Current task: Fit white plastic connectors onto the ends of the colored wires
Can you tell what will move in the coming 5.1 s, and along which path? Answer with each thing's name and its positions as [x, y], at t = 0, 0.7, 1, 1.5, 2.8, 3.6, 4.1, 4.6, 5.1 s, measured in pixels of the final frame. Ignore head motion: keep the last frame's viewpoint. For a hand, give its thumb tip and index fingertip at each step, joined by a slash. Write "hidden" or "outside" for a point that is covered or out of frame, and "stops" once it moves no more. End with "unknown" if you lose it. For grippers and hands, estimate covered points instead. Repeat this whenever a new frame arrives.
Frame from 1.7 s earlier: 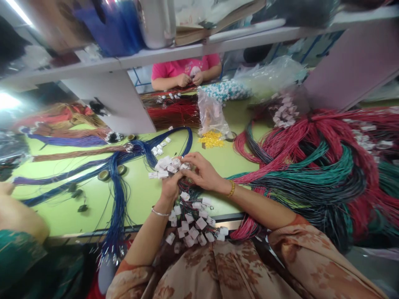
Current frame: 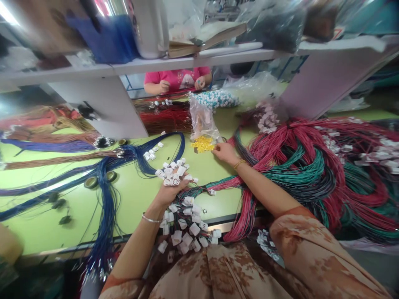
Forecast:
left hand: [189, 180]/[187, 176] [186, 177]/[185, 174] [183, 176]/[184, 173] [181, 171]/[181, 176] unknown
right hand: [214, 152]/[215, 152] [196, 161]/[196, 159] [192, 167]/[191, 166] [191, 174]/[186, 177] [178, 197]/[167, 190] [188, 192]/[183, 194] [184, 192]/[184, 194] [186, 192]/[184, 194] [187, 173]/[187, 171]

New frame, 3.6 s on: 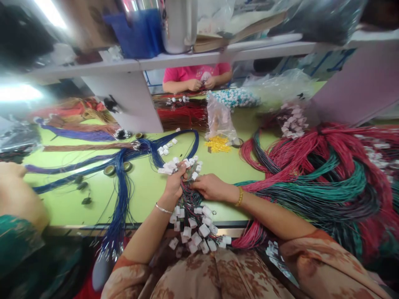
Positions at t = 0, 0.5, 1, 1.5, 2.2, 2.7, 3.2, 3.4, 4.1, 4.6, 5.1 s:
right hand: [198, 190]/[193, 192] [195, 189]/[194, 192] [196, 189]/[194, 191] [200, 171]/[200, 169] [199, 160]/[199, 159] [199, 163]/[196, 163] [199, 167]/[195, 169] [198, 168]/[193, 171] [192, 180]/[181, 168] [234, 153]/[233, 154] [227, 151]/[227, 150]

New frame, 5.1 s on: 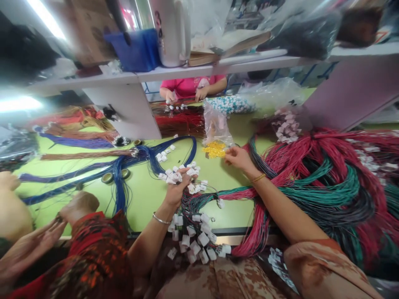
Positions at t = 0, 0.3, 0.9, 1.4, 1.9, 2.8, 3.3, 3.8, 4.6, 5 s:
right hand: [224, 157]/[224, 156] [204, 164]/[204, 162] [198, 170]/[194, 171] [197, 172]/[193, 174] [191, 180]/[182, 173] [235, 154]/[233, 156] [203, 163]/[203, 162] [197, 173]/[192, 176] [196, 172]/[196, 171] [205, 169]/[202, 169]

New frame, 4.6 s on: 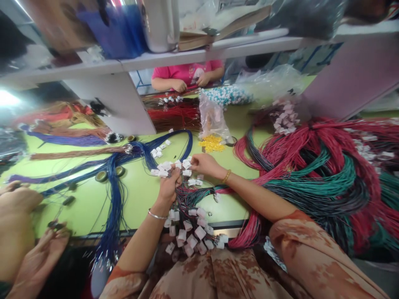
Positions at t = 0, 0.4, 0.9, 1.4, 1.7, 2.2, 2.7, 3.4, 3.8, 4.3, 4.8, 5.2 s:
left hand: [182, 168]/[180, 169] [182, 168]/[179, 169] [182, 167]/[177, 170] [184, 169]/[182, 166] [186, 171]/[183, 167] [186, 173]/[182, 166] [186, 173]/[183, 167] [175, 165]/[178, 164] [177, 165]/[177, 161] [182, 170]/[181, 165] [178, 168]/[181, 168] [177, 168]/[181, 172]
right hand: [191, 168]/[192, 166] [201, 164]/[198, 164] [193, 164]/[186, 161] [195, 157]/[193, 157] [193, 157]/[191, 155] [186, 166]/[183, 167] [187, 168]/[186, 171] [227, 147]/[223, 147] [232, 150]/[229, 147] [224, 145]/[223, 146] [196, 157]/[194, 155] [190, 167]/[187, 170]

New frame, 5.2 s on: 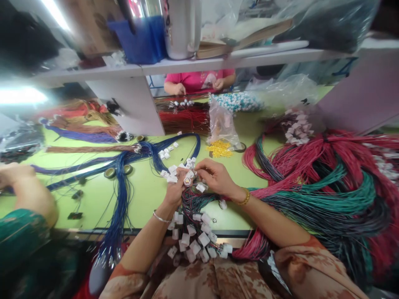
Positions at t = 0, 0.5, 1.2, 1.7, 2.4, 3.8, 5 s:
left hand: [186, 170]/[188, 175] [186, 171]/[188, 175] [183, 169]/[183, 169] [175, 167]/[182, 168] [191, 174]/[191, 171] [191, 173]/[189, 179] [194, 177]/[196, 173]
right hand: [198, 171]/[195, 173] [196, 174]/[194, 175] [216, 160]/[212, 157] [231, 157]/[230, 158] [198, 171]/[193, 174] [233, 156]/[231, 156] [203, 167]/[202, 166]

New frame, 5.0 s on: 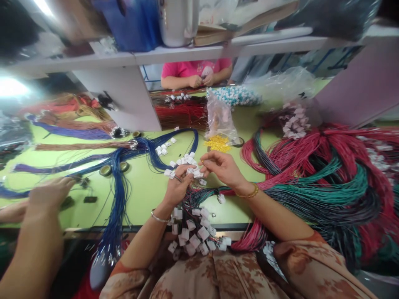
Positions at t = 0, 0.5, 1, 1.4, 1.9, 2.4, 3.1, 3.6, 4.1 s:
left hand: [193, 173]/[194, 169] [194, 177]/[190, 171] [192, 174]/[192, 174] [189, 169]/[189, 172] [188, 169]/[186, 169] [167, 158]/[173, 165] [189, 171]/[190, 166] [193, 176]/[192, 171] [193, 177]/[191, 171]
right hand: [202, 163]/[201, 162] [197, 172]/[194, 175] [198, 174]/[194, 179] [195, 174]/[189, 174] [223, 152]/[219, 152] [234, 148]/[233, 149] [203, 160]/[201, 158] [196, 171]/[190, 173] [196, 174]/[187, 174]

